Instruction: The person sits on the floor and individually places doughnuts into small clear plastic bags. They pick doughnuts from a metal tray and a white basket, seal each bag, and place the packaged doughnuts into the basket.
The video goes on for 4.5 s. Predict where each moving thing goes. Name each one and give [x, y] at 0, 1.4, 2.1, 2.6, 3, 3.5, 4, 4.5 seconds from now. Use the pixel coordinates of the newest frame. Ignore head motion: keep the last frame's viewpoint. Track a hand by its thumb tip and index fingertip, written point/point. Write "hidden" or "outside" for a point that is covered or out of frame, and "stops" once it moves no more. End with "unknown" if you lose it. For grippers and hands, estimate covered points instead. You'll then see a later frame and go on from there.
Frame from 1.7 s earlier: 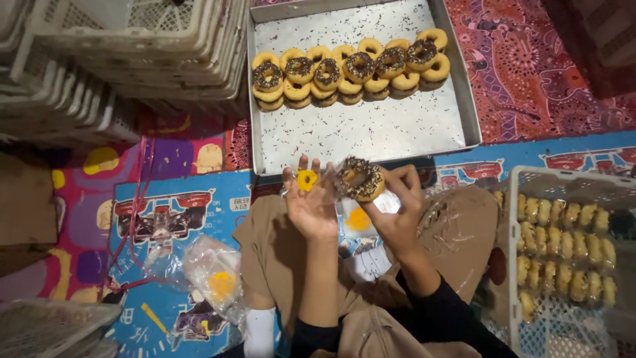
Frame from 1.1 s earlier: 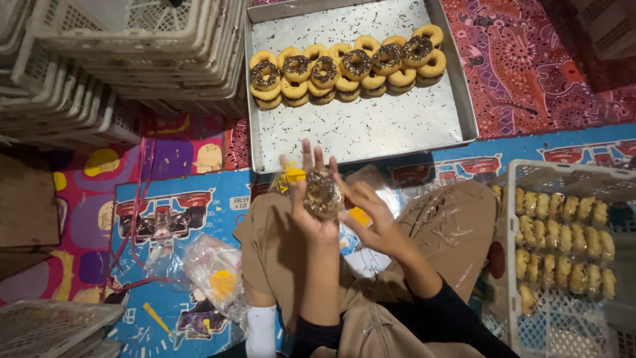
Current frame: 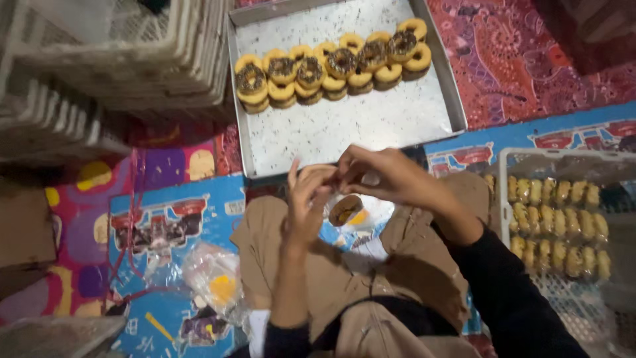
chocolate sprinkle doughnut: [346, 210] [310, 236] [286, 217] [316, 195] stops
chocolate sprinkle doughnut: [401, 45] [401, 45] [401, 45] [401, 45] [401, 45] [406, 42] [343, 170] [314, 178]
small clear bag with yellow logo: [344, 206] [308, 237] [287, 221] [316, 195] stops
small clear bag with yellow logo: hidden hidden hidden [349, 212] [378, 183] [265, 171] [297, 166] [311, 180]
left hand: [333, 185]/[339, 176] [296, 231]/[289, 221] [272, 226]/[269, 230] [314, 194]/[306, 197] [390, 206]/[395, 196] [244, 170]/[254, 164] [273, 162]/[286, 147] [318, 177]/[307, 151]
right hand: [349, 195]/[345, 174] [378, 185]/[374, 171] [303, 229]/[310, 231] [347, 202]/[353, 204] [380, 212]/[368, 192] [390, 73]/[418, 40] [359, 197]/[372, 172] [339, 188]/[342, 167]

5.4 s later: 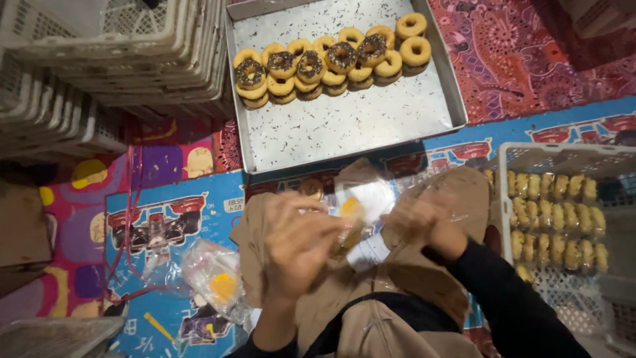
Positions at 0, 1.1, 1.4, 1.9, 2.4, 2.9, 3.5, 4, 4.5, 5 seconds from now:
chocolate sprinkle doughnut: [347, 237] [308, 190] [309, 185] stops
chocolate sprinkle doughnut: [371, 50] [371, 50] [371, 50] [371, 50] [351, 117] [300, 158] [351, 181] [324, 198] [283, 212] [280, 202]
small clear bag with yellow logo: [345, 237] [308, 191] [309, 186] stops
small clear bag with yellow logo: hidden [344, 212] [347, 193] [312, 148] [278, 151] [292, 156] [349, 183] [322, 200] [283, 216] [281, 206]
left hand: [340, 232]/[337, 224] [298, 192]/[294, 197] [344, 190]/[336, 189] [293, 140]/[296, 130] [254, 154]/[267, 141] [303, 157]/[293, 135] [346, 207]/[344, 199] [313, 214]/[310, 210] [260, 192]/[261, 192] [271, 219]/[264, 227]
right hand: [385, 191]/[383, 188] [348, 200]/[353, 199] [353, 207]/[352, 206] [343, 168]/[337, 134] [356, 135]/[373, 112] [330, 175]/[325, 147] [365, 197]/[360, 188] [400, 163]/[398, 149] [318, 199]/[325, 202] [303, 208]/[302, 214]

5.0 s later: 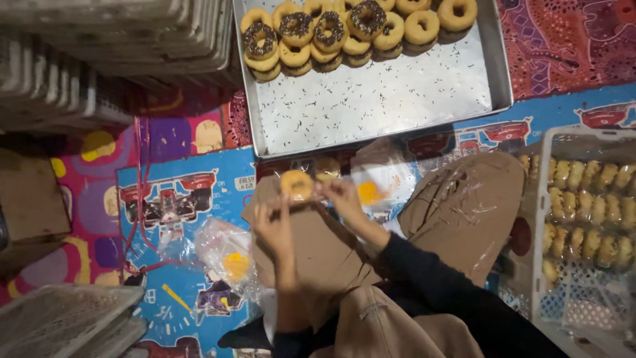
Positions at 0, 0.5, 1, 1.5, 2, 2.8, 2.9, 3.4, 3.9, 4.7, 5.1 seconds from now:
chocolate sprinkle doughnut: [327, 169] [331, 175] [367, 171] [608, 273] [573, 252] [580, 265] stops
chocolate sprinkle doughnut: [296, 185] [314, 180] [359, 168] [604, 276] [579, 254] [588, 257] [588, 257] [582, 259] [592, 265] [616, 279] [616, 279]
small clear bag with yellow logo: [327, 170] [331, 175] [365, 172] [599, 273] [564, 252] [567, 251] [567, 251] hidden hidden hidden hidden
small clear bag with yellow logo: [297, 189] [314, 180] [360, 167] [606, 276] [580, 254] [588, 257] [588, 257] [585, 259] [595, 264] [616, 276] [616, 276]
left hand: [287, 202]/[279, 210] [313, 170]/[314, 175] [354, 165]/[351, 156] [414, 177]/[428, 168] [369, 174]/[392, 174] [348, 175]/[370, 176] [347, 175]/[368, 176] [343, 175]/[364, 175] [359, 163]/[378, 168] [360, 201]/[368, 201] [262, 281]/[270, 281]
right hand: [320, 191]/[320, 197] [328, 169]/[344, 161] [351, 190]/[369, 164] [576, 269]/[624, 271] [601, 249]/[628, 260] [575, 274]/[580, 276] [565, 266]/[578, 266] [577, 260]/[575, 261] [586, 203]/[590, 204] [375, 213]/[378, 206] [344, 234]/[335, 222]

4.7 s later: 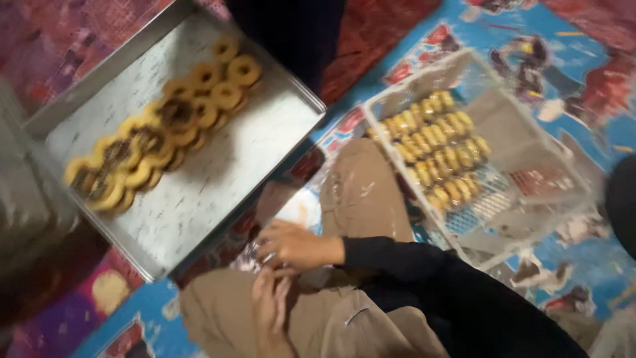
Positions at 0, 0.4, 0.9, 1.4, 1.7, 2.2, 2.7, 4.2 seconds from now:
chocolate sprinkle doughnut: [179, 114] [179, 114] [179, 114] [179, 114] [179, 114] [199, 172] [197, 278] [240, 257]
small clear bag with yellow logo: hidden hidden [286, 240] [280, 206] [151, 265] [144, 262] [164, 282] [201, 269]
left hand: [269, 268]/[277, 262] outside outside [319, 233]/[315, 213] [118, 266]/[133, 255] [115, 278]/[130, 257] [138, 306]/[147, 261] [200, 284]/[185, 256]
right hand: [269, 279]/[269, 270] [265, 309]/[254, 302] [279, 230]/[279, 227] [304, 242]/[297, 222] [186, 214]/[179, 209] [205, 176]/[203, 156] [213, 300]/[194, 274] [264, 260]/[258, 236]

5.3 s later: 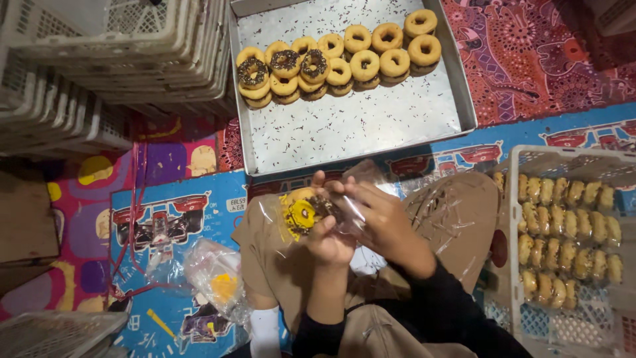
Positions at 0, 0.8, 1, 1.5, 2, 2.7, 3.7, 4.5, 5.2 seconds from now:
chocolate sprinkle doughnut: [313, 210] [368, 223] [361, 234] [324, 233] [298, 212] hidden [318, 206] stops
chocolate sprinkle doughnut: [314, 66] [314, 66] [314, 66] [314, 66] [314, 66] [314, 66] [314, 66] [313, 56] [327, 195]
small clear bag with yellow logo: [303, 213] [365, 225] [358, 234] [324, 236] [298, 214] hidden [318, 206] stops
small clear bag with yellow logo: hidden hidden hidden hidden hidden [345, 206] [241, 188] [270, 192] [306, 184]
left hand: [326, 216]/[316, 170] [357, 235]/[350, 227] [349, 232]/[344, 228] [308, 242]/[308, 237] [282, 214]/[280, 216] [324, 192]/[311, 190] [226, 191]/[234, 186] [253, 189]/[261, 184] [308, 195]/[296, 160]
right hand: [341, 223]/[333, 194] [379, 235]/[366, 221] [362, 244]/[355, 228] [397, 180]/[395, 166] [317, 206]/[316, 210] [349, 191]/[350, 193] [320, 93]/[332, 55] [305, 81]/[323, 30] [335, 218]/[349, 155]

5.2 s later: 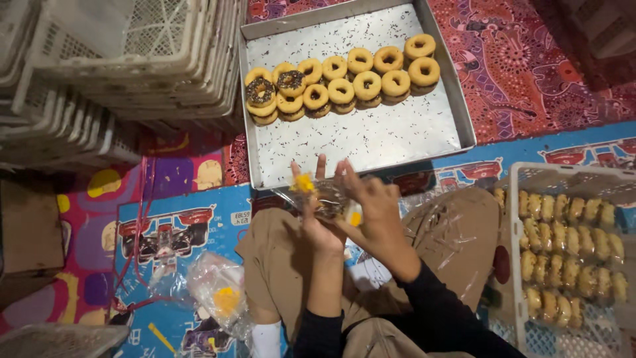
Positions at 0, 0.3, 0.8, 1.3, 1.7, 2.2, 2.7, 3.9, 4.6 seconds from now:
chocolate sprinkle doughnut: [329, 199] [316, 196] [358, 225] [371, 240] [304, 255] [295, 243] [317, 213] [313, 205] hidden
chocolate sprinkle doughnut: [290, 83] [290, 83] [290, 83] [290, 83] [290, 83] [290, 83] [290, 83] [288, 77] [324, 210]
small clear bag with yellow logo: [309, 189] [309, 192] [357, 226] [370, 243] [303, 260] [295, 244] [317, 213] [313, 205] hidden
small clear bag with yellow logo: hidden hidden hidden hidden hidden hidden [349, 223] [241, 207] [314, 207]
left hand: [310, 200]/[299, 167] [321, 199]/[320, 163] [314, 212]/[310, 199] [363, 245]/[356, 245] [291, 248]/[291, 242] [283, 243]/[281, 245] [309, 213]/[302, 210] [217, 207]/[227, 200] [286, 200]/[297, 186]
right hand: [336, 222]/[349, 161] [340, 213]/[354, 164] [359, 232]/[348, 193] [374, 254]/[370, 240] [402, 201]/[400, 191] [311, 235]/[309, 240] [350, 208]/[353, 208] [287, 93]/[297, 55] [330, 222]/[357, 168]

